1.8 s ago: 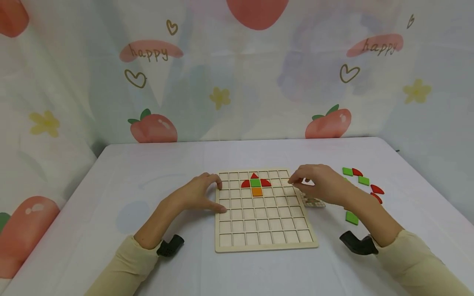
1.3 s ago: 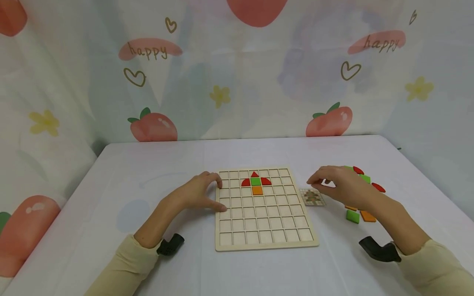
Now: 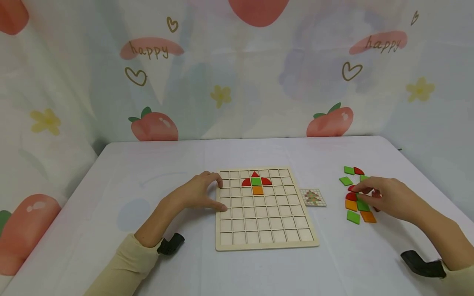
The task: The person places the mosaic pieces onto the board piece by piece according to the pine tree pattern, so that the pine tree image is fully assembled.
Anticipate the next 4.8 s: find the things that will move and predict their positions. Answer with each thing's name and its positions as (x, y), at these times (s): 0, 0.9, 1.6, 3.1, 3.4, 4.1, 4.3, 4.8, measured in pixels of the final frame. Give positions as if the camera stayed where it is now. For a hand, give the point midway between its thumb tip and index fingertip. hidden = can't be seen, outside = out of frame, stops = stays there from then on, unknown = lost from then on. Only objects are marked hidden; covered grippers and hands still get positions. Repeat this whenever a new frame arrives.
green square mosaic tile: (360, 198) (362, 197) (341, 191) (281, 194) (275, 195) (268, 190) stops
right hand: (362, 197) (371, 200) (350, 198) (292, 199) (286, 199) (279, 195) (279, 195) (296, 190)

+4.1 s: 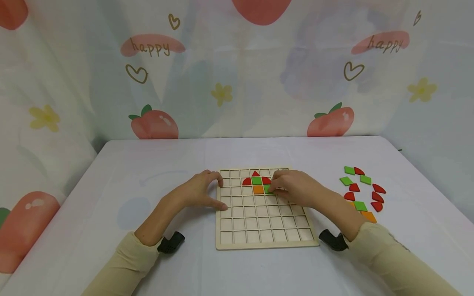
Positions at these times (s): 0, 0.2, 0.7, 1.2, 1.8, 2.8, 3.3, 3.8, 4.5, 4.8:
green square mosaic tile: (346, 181) (346, 181) (346, 181) hidden hidden (344, 180) (340, 182) (325, 184) (305, 186) (294, 189)
right hand: (280, 195) (280, 194) (297, 190) (319, 186) (346, 184) (350, 184) (346, 186) (332, 187) (313, 191) (302, 192)

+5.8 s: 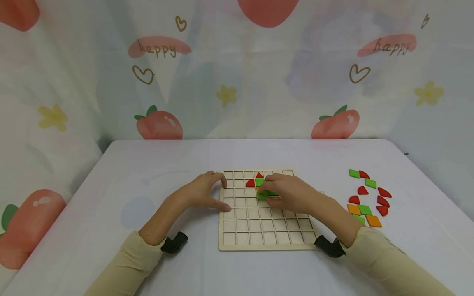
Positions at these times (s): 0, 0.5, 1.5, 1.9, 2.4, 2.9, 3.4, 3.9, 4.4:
green square mosaic tile: (262, 195) (252, 193) stops
right hand: (272, 198) (264, 197) (278, 189) (299, 183) (324, 184) (342, 187) (357, 196) (360, 203) (358, 203)

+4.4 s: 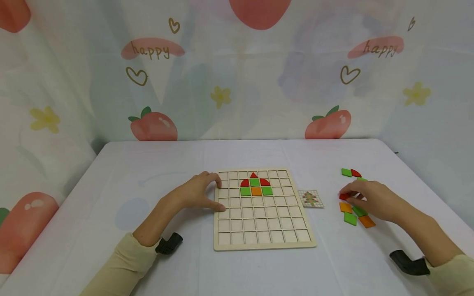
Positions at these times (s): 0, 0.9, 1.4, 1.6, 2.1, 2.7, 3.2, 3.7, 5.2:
red quarter-circle mosaic tile: (344, 197) (334, 192) (310, 186) (302, 186) (286, 191) (277, 190) stops
right hand: (350, 201) (340, 196) (317, 191) (309, 191) (293, 195) (285, 195) (286, 193) (306, 190) (355, 192)

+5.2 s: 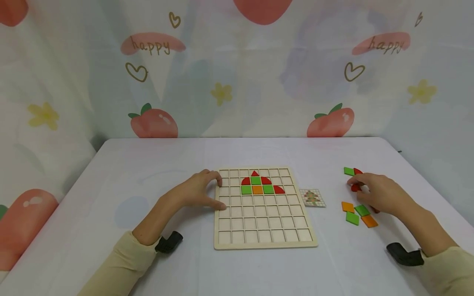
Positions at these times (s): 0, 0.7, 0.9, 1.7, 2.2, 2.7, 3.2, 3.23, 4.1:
red quarter-circle mosaic tile: (355, 187) (347, 188) (341, 187) (314, 186) (292, 185) (271, 188) (249, 190) (247, 191) (236, 191)
right hand: (357, 192) (351, 194) (346, 193) (319, 190) (299, 190) (279, 191) (257, 194) (256, 194) (245, 194)

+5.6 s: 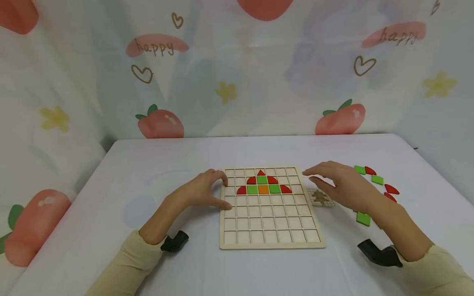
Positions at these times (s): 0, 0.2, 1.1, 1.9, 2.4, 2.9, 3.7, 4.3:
green square mosaic tile: (378, 179) (378, 179) (378, 179) (378, 179) (376, 178) (375, 179) (362, 175) (340, 174)
right hand: (315, 180) (329, 177) (367, 167) (381, 174) (384, 181) (384, 183) (369, 179) (350, 180)

